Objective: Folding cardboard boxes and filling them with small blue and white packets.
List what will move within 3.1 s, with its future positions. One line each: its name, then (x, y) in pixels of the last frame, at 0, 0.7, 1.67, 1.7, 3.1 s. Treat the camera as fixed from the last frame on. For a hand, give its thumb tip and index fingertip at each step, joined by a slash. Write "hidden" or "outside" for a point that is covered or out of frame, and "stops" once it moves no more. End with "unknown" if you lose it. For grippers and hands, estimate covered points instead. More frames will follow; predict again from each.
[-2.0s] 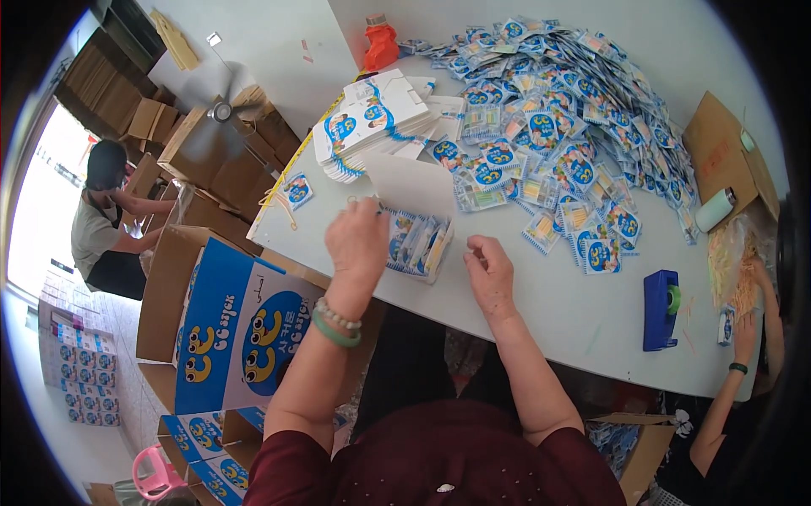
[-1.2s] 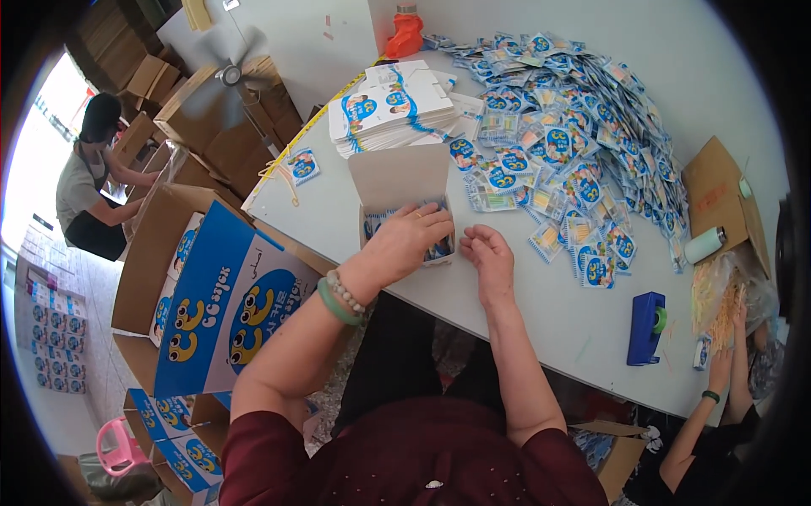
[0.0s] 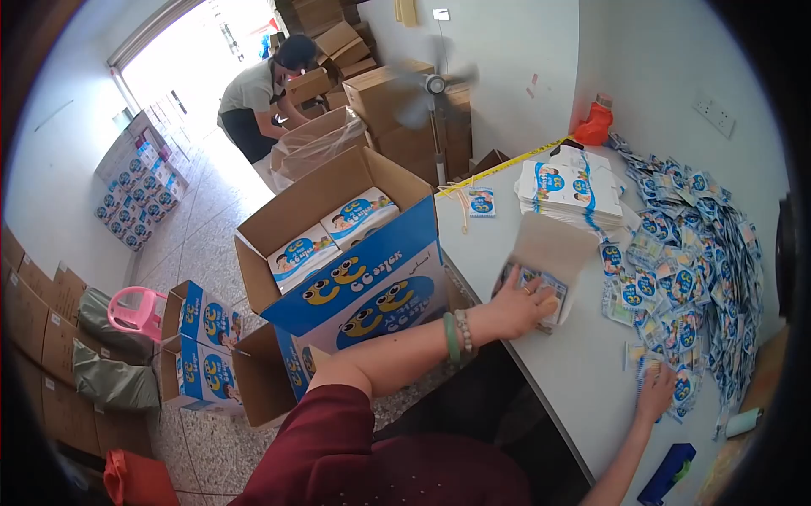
small open white cardboard box: (541, 278) (516, 258) stops
stack of blue and white packets: (640, 360) (640, 360) (570, 358) (569, 357) (576, 363)
blue and white packet: (651, 390) (618, 380) (610, 377) (610, 376) (591, 340)
left hand: (533, 319)/(550, 304) (562, 355)/(557, 347) (572, 355)/(580, 340) stops
right hand: (650, 375)/(663, 367) (610, 391)/(630, 379) (612, 383)/(629, 376) (611, 384)/(628, 378) (598, 354)/(604, 348)

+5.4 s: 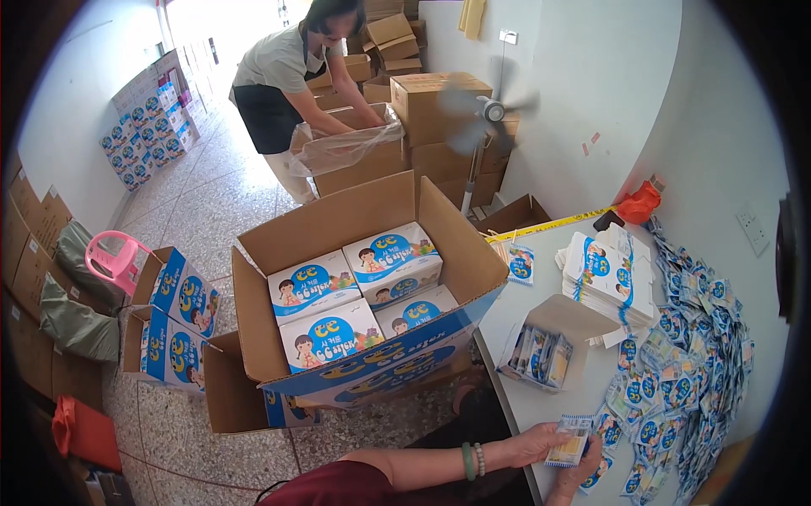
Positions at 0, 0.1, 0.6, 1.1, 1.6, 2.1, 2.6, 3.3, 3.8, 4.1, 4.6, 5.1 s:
stack of blue and white packets: (570, 441) (569, 441) (568, 434) (572, 437) (567, 440) (572, 435) (573, 438) (568, 432) (573, 432) (570, 433) (562, 419) (565, 425)
left hand: (569, 435)/(581, 433) (568, 435)/(581, 433) (566, 426)/(578, 426) (565, 426)/(573, 421) (570, 435)/(579, 433) (570, 441)/(581, 430) (567, 447)/(577, 435) (572, 437)/(576, 432) (568, 443)/(578, 424) (573, 439)/(578, 434) (567, 414)/(575, 412) (573, 423)/(577, 422)
right hand: (576, 441)/(585, 438) (577, 440)/(585, 438) (580, 438)/(590, 433) (583, 444)/(590, 438) (574, 442)/(577, 438) (569, 445)/(578, 436) (562, 442)/(570, 437) (565, 446)/(568, 447) (560, 444)/(566, 434) (561, 447)/(566, 437) (568, 445)/(567, 446) (567, 443)/(570, 440)

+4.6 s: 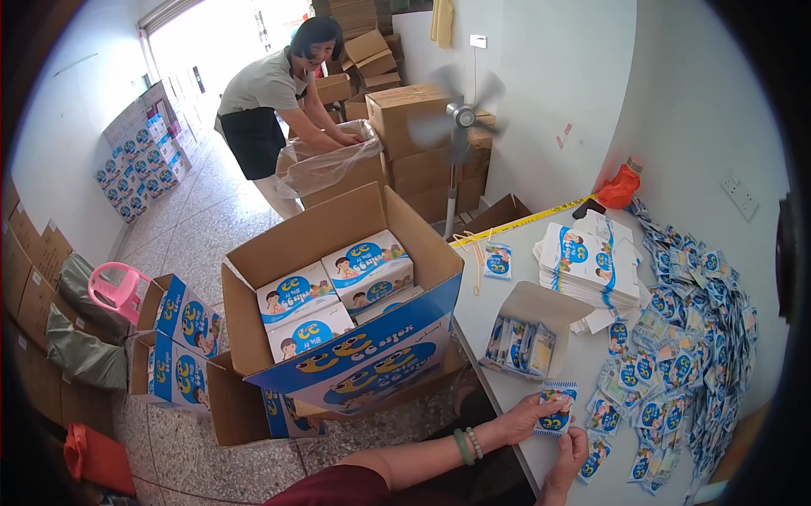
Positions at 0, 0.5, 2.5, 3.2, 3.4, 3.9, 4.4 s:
blue and white packet: (593, 458) (593, 458) (593, 458) (592, 466) (588, 444) (590, 436) hidden
right hand: (564, 435)/(564, 436) (563, 433)/(566, 429) (588, 444)/(604, 430) (575, 461)/(586, 462) (575, 446)/(593, 443) (571, 428)/(580, 418) (596, 400)/(608, 378)

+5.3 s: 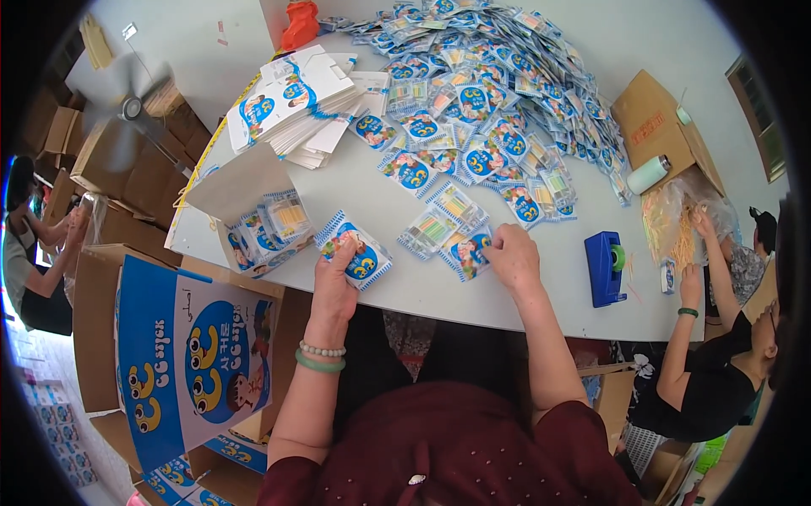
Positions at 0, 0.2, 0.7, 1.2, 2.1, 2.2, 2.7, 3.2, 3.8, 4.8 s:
stack of blue and white packets: (355, 252) (356, 250) (355, 251) (357, 253) (375, 261) (372, 259) (375, 260) (378, 257) (365, 259) (351, 256)
blue and white packet: (468, 253) (471, 261) (467, 258) (467, 258) (467, 258) (467, 258) (464, 262) (418, 266) hidden hidden
blue and white packet: (456, 207) (456, 207) (466, 227) (463, 235) hidden hidden hidden hidden hidden hidden
clear-backed packet of green sticks: (428, 231) (428, 231) (428, 231) (428, 231) (428, 231) (428, 231) (461, 258) (414, 264) hidden hidden
left hand: (350, 241)/(354, 237) (349, 239)/(353, 234) (350, 240)/(355, 233) (357, 241)/(360, 235) (379, 246)/(379, 240) (375, 247)/(375, 240) (373, 246)/(377, 240) (387, 247)/(387, 237) (370, 253)/(370, 237) (348, 246)/(353, 233)
right hand: (484, 256)/(495, 234) (487, 256)/(488, 235) (471, 235)/(477, 226) (472, 244)/(482, 224) (419, 237)/(414, 224) (436, 227)/(429, 214) (477, 251)/(480, 242) (426, 264)/(423, 252) (391, 233)/(387, 226) (463, 250)/(468, 225)

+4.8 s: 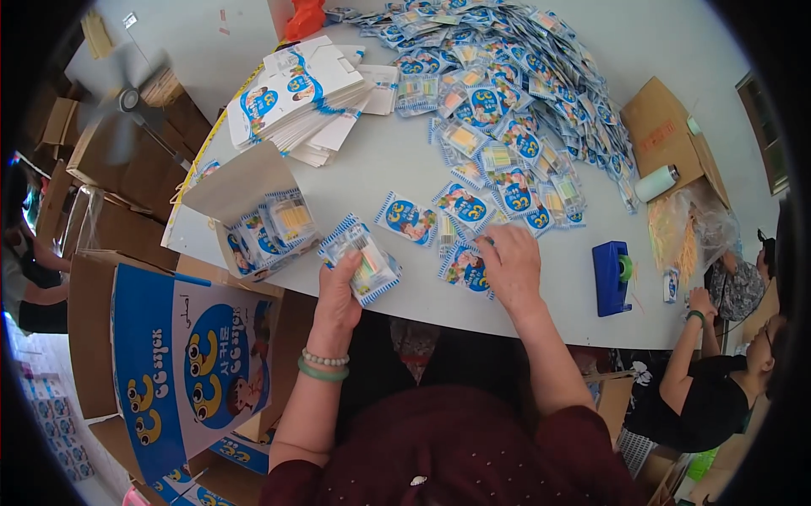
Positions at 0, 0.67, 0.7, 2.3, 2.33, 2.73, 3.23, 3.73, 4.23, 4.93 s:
stack of blue and white packets: (361, 261) (356, 281) (356, 280) (358, 259) (358, 260) (359, 263) (357, 264) (358, 263) (357, 262) (333, 261)
blue and white packet: (407, 218) (407, 218) (407, 218) (442, 207) (443, 205) (488, 235) (492, 239) (493, 246) (452, 217) (408, 206)
blue and white packet: hidden hidden hidden hidden hidden hidden (530, 235) hidden hidden (496, 235)
left hand: (359, 251)/(363, 236) (317, 274)/(370, 251) (319, 274)/(370, 251) (364, 246)/(361, 238) (363, 246)/(359, 238) (361, 251)/(358, 243) (360, 250)/(358, 239) (357, 252)/(355, 239) (356, 252)/(355, 239) (328, 244)/(335, 234)
right hand: (476, 257)/(482, 232) (485, 289)/(492, 280) (480, 290)/(489, 281) (451, 212)/(455, 194) (452, 213)/(456, 195) (492, 243)/(501, 217) (521, 242)/(531, 227) (508, 256)/(499, 241) (454, 231)/(473, 217) (415, 214)/(426, 209)

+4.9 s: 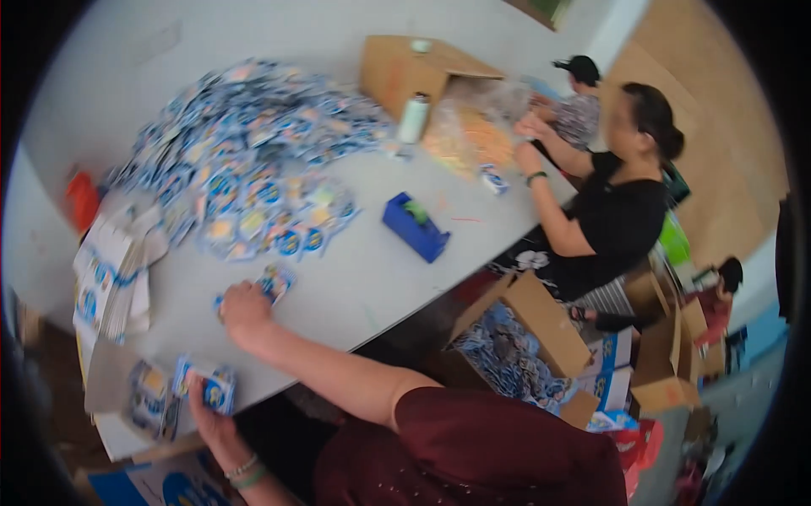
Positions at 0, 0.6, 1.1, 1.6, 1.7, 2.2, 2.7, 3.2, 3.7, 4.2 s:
stack of blue and white packets: (207, 385) (217, 372) (215, 377) (220, 372) (221, 369) (237, 351) (229, 363) (133, 382) (152, 383) (147, 381)
blue and white packet: (228, 305) (224, 335) hidden hidden hidden hidden hidden hidden hidden hidden
blue and white packet: (275, 283) (275, 283) (268, 298) (276, 312) (277, 307) (241, 344) hidden hidden hidden hidden
left hand: (193, 376)/(195, 364) (206, 367)/(203, 358) (205, 369)/(206, 364) (216, 360)/(210, 354) (218, 360)/(212, 354) (225, 339)/(216, 333) (238, 365)/(211, 340) (129, 371)/(120, 365) (148, 368)/(134, 378) (161, 384)/(132, 377)
right hand: (234, 308)/(240, 298) (229, 335)/(223, 320) (292, 297)/(279, 279) (296, 308)/(285, 290) (297, 307)/(284, 288) (242, 346)/(231, 322) (230, 336)/(221, 329) (236, 340)/(226, 327) (242, 355)/(230, 345) (246, 358)/(233, 347)

